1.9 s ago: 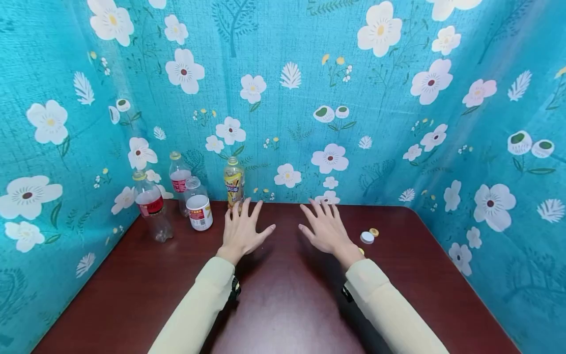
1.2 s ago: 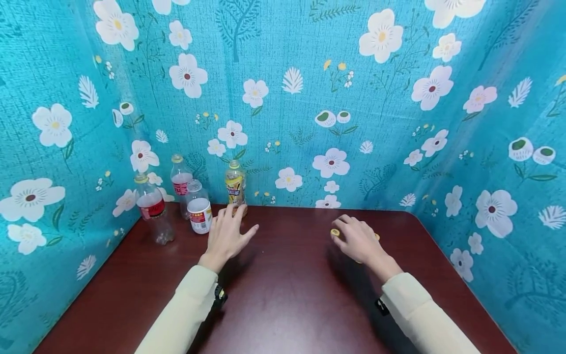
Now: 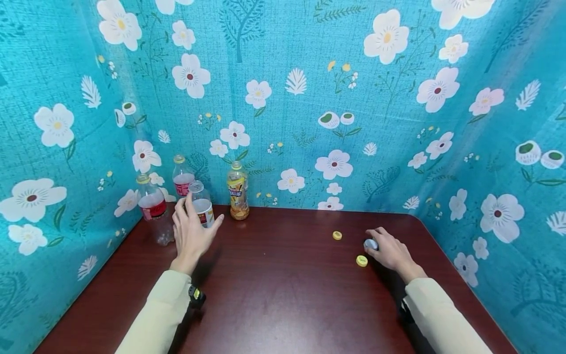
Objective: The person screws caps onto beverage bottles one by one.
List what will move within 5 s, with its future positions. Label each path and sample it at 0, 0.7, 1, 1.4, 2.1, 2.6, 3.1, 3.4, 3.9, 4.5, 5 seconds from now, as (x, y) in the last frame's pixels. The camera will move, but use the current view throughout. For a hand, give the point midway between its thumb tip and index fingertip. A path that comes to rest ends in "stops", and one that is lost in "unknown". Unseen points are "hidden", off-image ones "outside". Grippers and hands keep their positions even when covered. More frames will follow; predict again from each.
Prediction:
clear bottle with white label: (202, 206) (202, 206) (202, 206) (202, 208) (200, 208) (204, 209) (212, 212) (216, 216) (219, 220) (219, 221) (224, 222)
white bottle cap: (371, 244) (371, 245) (371, 245) (370, 246) (372, 245) (374, 242) (370, 238) (367, 236) (363, 236) (358, 235) (354, 230)
left hand: (210, 204) (204, 197) (201, 194) (201, 194) (203, 194) (206, 196) (215, 198) (220, 202) (223, 207) (222, 205) (231, 206)
right hand: (370, 241) (369, 245) (370, 246) (369, 247) (371, 247) (374, 243) (371, 239) (368, 237) (362, 237) (358, 237) (354, 232)

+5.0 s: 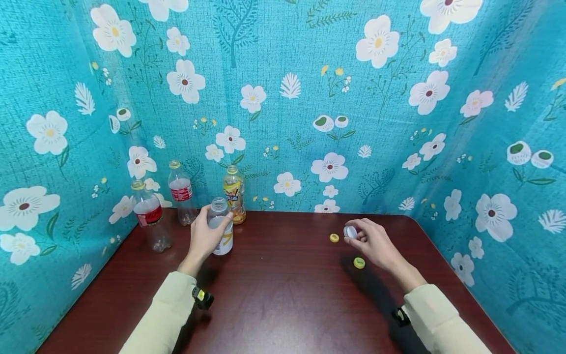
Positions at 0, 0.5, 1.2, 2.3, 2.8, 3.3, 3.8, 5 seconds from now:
clear bottle with white label: (220, 226) (233, 230) (252, 234) (271, 240) (281, 243) (285, 246) (288, 246) (293, 248)
white bottle cap: (350, 232) (341, 228) (322, 222) (310, 214) (300, 212) (294, 214) (294, 219) (299, 221)
left hand: (227, 210) (243, 212) (262, 217) (282, 222) (292, 225) (298, 229) (301, 230) (306, 230)
right hand: (350, 234) (341, 229) (322, 222) (310, 216) (301, 215) (295, 218) (294, 222) (299, 226)

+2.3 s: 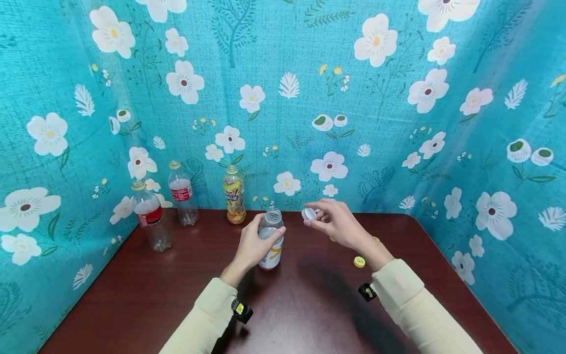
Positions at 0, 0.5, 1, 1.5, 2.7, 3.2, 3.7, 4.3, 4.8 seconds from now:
clear bottle with white label: (271, 239) (280, 243) (284, 245) (287, 246) (292, 248) stops
white bottle cap: (309, 213) (299, 211) (293, 213) (293, 218) (298, 220) (300, 221) stops
left hand: (282, 221) (291, 225) (298, 228) (300, 229) (305, 230) (307, 230) stops
right hand: (309, 216) (300, 214) (294, 217) (294, 221) (298, 225) (300, 227) (300, 226) (299, 227) (302, 230)

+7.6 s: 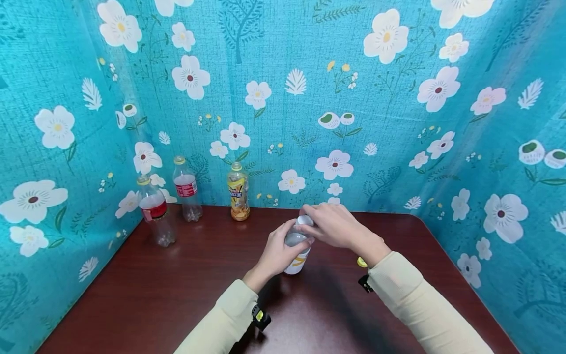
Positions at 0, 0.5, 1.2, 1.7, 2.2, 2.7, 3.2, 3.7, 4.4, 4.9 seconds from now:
clear bottle with white label: (298, 247) (299, 248) (299, 249) (300, 249) (301, 247) (301, 247) (299, 247) (291, 234) (287, 212) (284, 201)
white bottle cap: (304, 221) (308, 225) (310, 228) (308, 226) (309, 224) (308, 224) (308, 223) (296, 210) (288, 190) (284, 183)
left hand: (313, 230) (315, 233) (317, 234) (316, 233) (316, 233) (315, 232) (316, 232) (304, 216) (295, 194) (290, 186)
right hand: (305, 227) (303, 230) (306, 233) (306, 232) (307, 229) (306, 229) (308, 228) (330, 228) (355, 245) (357, 252)

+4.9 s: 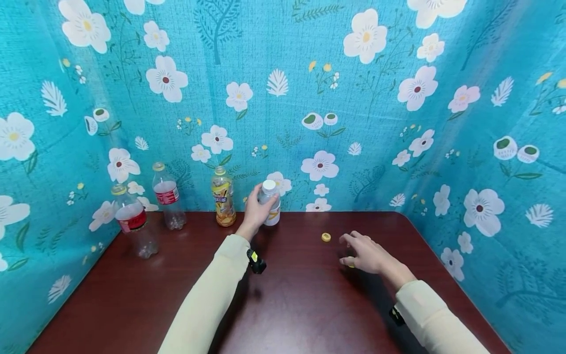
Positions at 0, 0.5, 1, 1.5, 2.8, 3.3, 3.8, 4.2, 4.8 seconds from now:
yellow-label iced tea bottle: (223, 197) (223, 197) (223, 197) (223, 197) (223, 197) (223, 197) (223, 198) (225, 204) (225, 210)
yellow bottle cap: (350, 263) (350, 263) (351, 262) (352, 264) (349, 259) (345, 255) stops
left hand: (276, 188) (275, 186) (271, 185) (264, 196) (225, 185) (225, 182) (229, 183) (231, 187) (232, 194)
right hand: (344, 253) (347, 260) (350, 264) (351, 265) (351, 264) (347, 259) stops

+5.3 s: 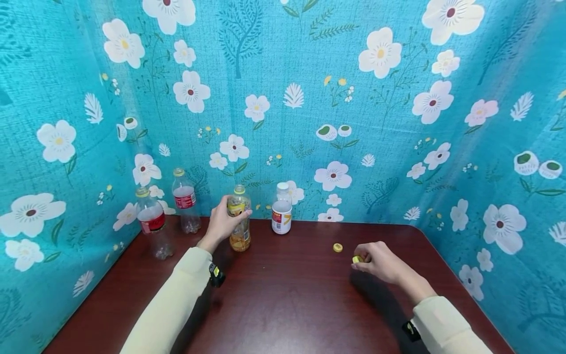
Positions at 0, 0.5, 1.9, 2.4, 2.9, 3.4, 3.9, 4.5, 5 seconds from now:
yellow-label iced tea bottle: (239, 218) (239, 218) (246, 226) (247, 231) (247, 232) (246, 235) (253, 239) (256, 241) (261, 243)
yellow bottle cap: (356, 260) (357, 259) (345, 252) (345, 252) (343, 251) (339, 247) (338, 245) (335, 241) (331, 237)
left hand: (246, 203) (245, 206) (256, 210) (257, 214) (258, 214) (259, 216) (268, 222) (273, 224) (279, 224)
right hand: (358, 264) (358, 263) (346, 255) (346, 257) (345, 255) (338, 249) (338, 246) (335, 244) (331, 240)

